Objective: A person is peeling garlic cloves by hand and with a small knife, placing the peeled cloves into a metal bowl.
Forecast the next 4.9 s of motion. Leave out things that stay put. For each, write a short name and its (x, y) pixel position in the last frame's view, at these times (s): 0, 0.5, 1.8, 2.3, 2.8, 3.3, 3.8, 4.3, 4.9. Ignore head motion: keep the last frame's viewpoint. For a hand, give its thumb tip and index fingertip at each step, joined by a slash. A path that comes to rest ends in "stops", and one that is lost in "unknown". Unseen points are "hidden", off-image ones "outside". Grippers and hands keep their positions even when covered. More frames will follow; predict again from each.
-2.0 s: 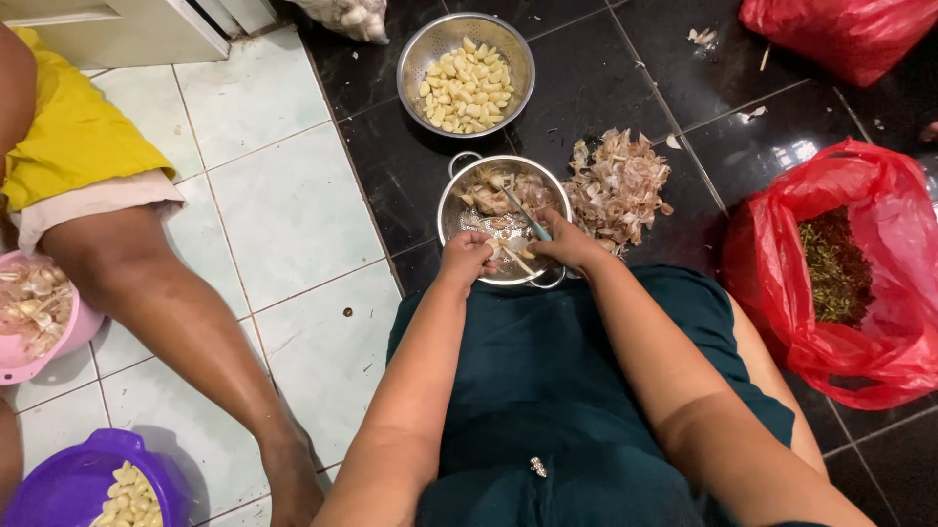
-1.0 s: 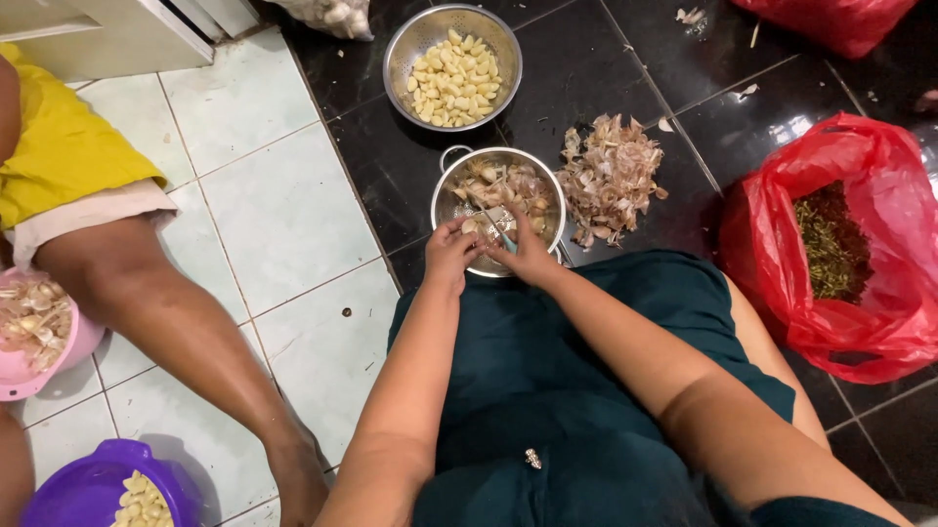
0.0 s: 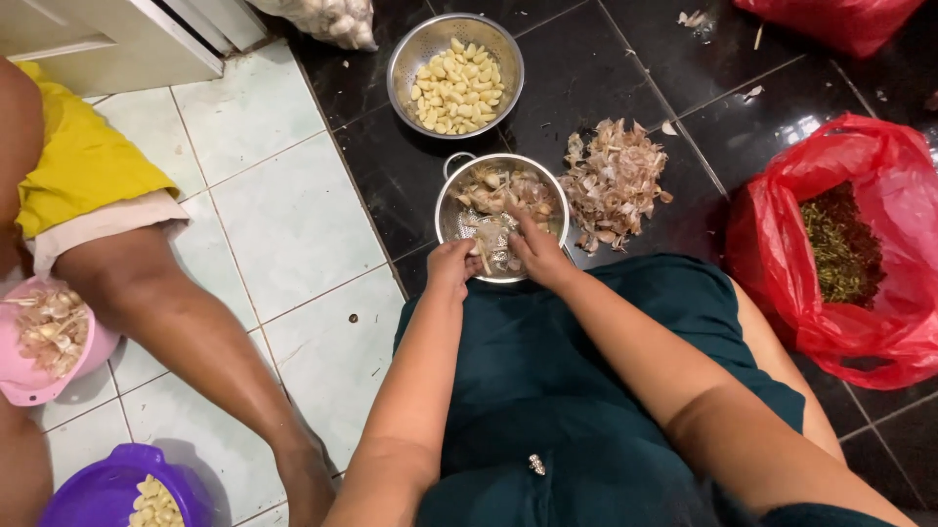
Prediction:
small knife with teal handle: (516, 217) (511, 254) (492, 230) (497, 239) (490, 235) (485, 235) (486, 240) (482, 233) (472, 237)
left hand: (473, 241)/(470, 240) (466, 236)/(462, 237) (495, 243)/(481, 234) (482, 241)/(484, 235) (481, 236)/(478, 236) (473, 232)/(471, 238) (470, 233)/(470, 241) (478, 236)/(474, 244) (459, 236)/(463, 236)
right hand: (512, 238)/(505, 206) (527, 265)/(514, 230) (510, 240)/(493, 229) (497, 252)/(488, 231) (505, 243)/(490, 232) (502, 244)/(487, 234) (497, 247)/(482, 234) (496, 247)/(482, 243) (485, 254)/(475, 243)

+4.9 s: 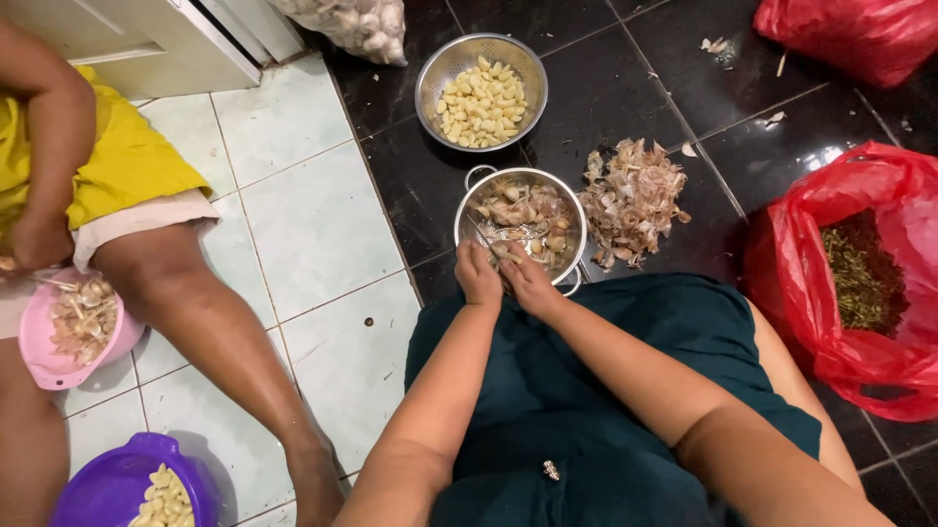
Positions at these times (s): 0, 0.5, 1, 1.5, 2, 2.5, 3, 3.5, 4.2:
small knife with teal handle: (488, 244) (488, 249) (490, 246) (489, 244) (491, 254) (493, 256) (508, 255) (506, 248) (510, 247)
left hand: (476, 244)/(479, 243) (472, 242)/(477, 245) (479, 244)/(483, 250) (474, 243)/(481, 247) (466, 241)/(475, 247) (482, 248)/(487, 254) (477, 236)/(490, 251) (500, 251)/(496, 250) (514, 261)/(504, 256)
right hand: (501, 261)/(492, 251) (502, 263)/(490, 245) (505, 261)/(494, 258) (501, 257)/(501, 274) (507, 268)/(494, 263) (506, 261)/(502, 287) (519, 252)/(522, 260) (526, 256)/(512, 252) (532, 257)/(519, 254)

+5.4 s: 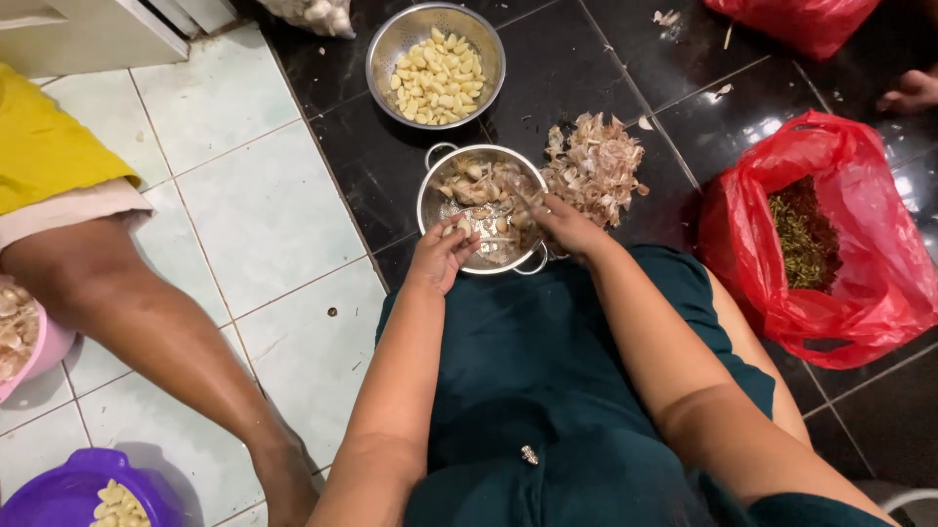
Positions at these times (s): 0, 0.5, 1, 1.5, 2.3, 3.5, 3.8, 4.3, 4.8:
small knife with teal handle: (528, 205) (476, 229) (475, 229) (474, 225) (473, 226) (472, 225) (474, 225) (470, 223) (473, 231)
right hand: (528, 213)/(533, 215) (496, 232)/(476, 219) (493, 235)/(475, 229) (494, 233)/(475, 227) (495, 235)/(476, 228) (494, 235)/(478, 227) (495, 232)/(478, 226) (494, 235)/(475, 224) (488, 241)/(469, 225)

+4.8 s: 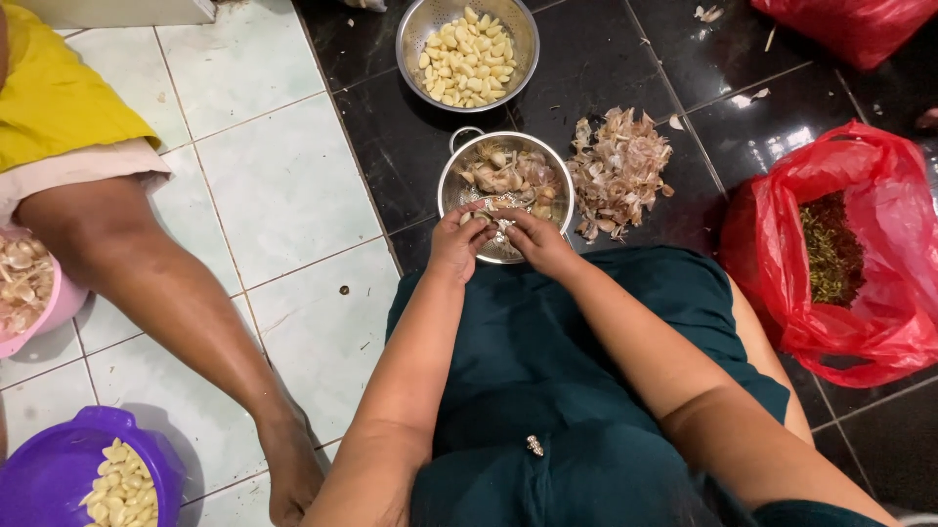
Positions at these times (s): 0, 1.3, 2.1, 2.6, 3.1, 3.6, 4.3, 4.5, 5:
small knife with teal handle: (495, 217) (499, 206) (491, 204) (493, 202) (509, 203) (497, 216) stops
left hand: (484, 221)/(479, 206) (486, 221)/(476, 200) (486, 223)/(477, 204) (489, 224)/(481, 210) (487, 222)/(483, 209) (491, 226)/(487, 219) (487, 225)/(482, 226) stops
right hand: (510, 228)/(491, 211) (520, 216)/(506, 207) (515, 217)/(498, 206) (517, 217)/(501, 206) (524, 215)/(511, 204) (516, 222)/(498, 215) (517, 225)/(500, 221) stops

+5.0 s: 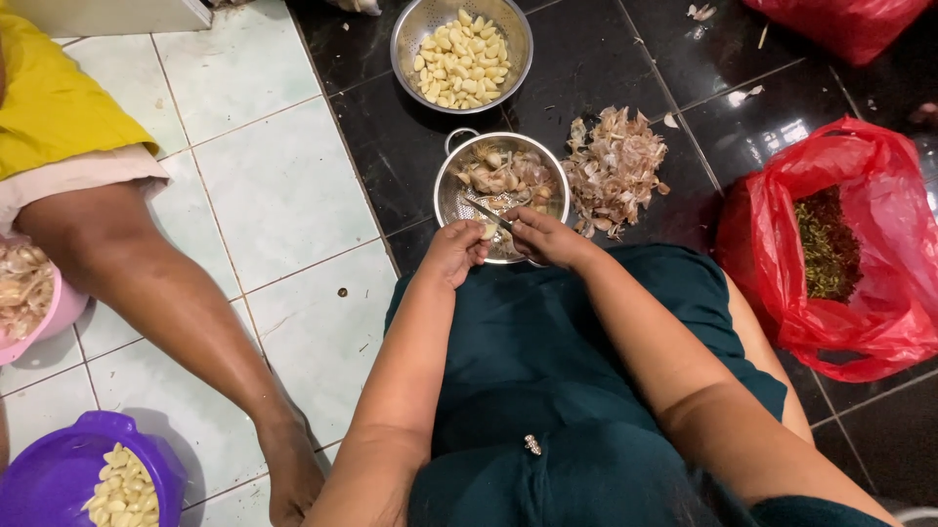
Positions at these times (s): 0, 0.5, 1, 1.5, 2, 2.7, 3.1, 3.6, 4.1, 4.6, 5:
small knife with teal handle: (494, 218) (492, 219) (490, 222) (492, 212) (494, 212) (516, 197) (518, 215) (527, 230) (510, 215) (492, 218) (484, 216)
garlic clove: (487, 230) (487, 229) (483, 229) (485, 228) (478, 225) (472, 222) (464, 224) hidden hidden hidden hidden
garlic clove: hidden hidden hidden hidden hidden hidden hidden hidden (462, 203) (474, 218) (472, 222)
left hand: (485, 228)/(482, 230) (484, 227)/(481, 227) (481, 224)/(477, 228) (486, 229)/(485, 222) (485, 227)/(481, 216) (479, 233)/(475, 199) (458, 222)/(459, 195) (424, 46)/(425, 32) (458, 202)/(455, 186) (466, 217)/(465, 206) (471, 219)/(467, 214)
right hand: (516, 224)/(501, 224) (514, 224)/(500, 220) (512, 228)/(498, 227) (517, 220)/(502, 218) (515, 222)/(501, 217) (529, 205)/(517, 198) (522, 229)/(523, 226) (530, 238)/(528, 229) (511, 222)/(506, 213) (506, 226)/(498, 219) (502, 228)/(488, 218)

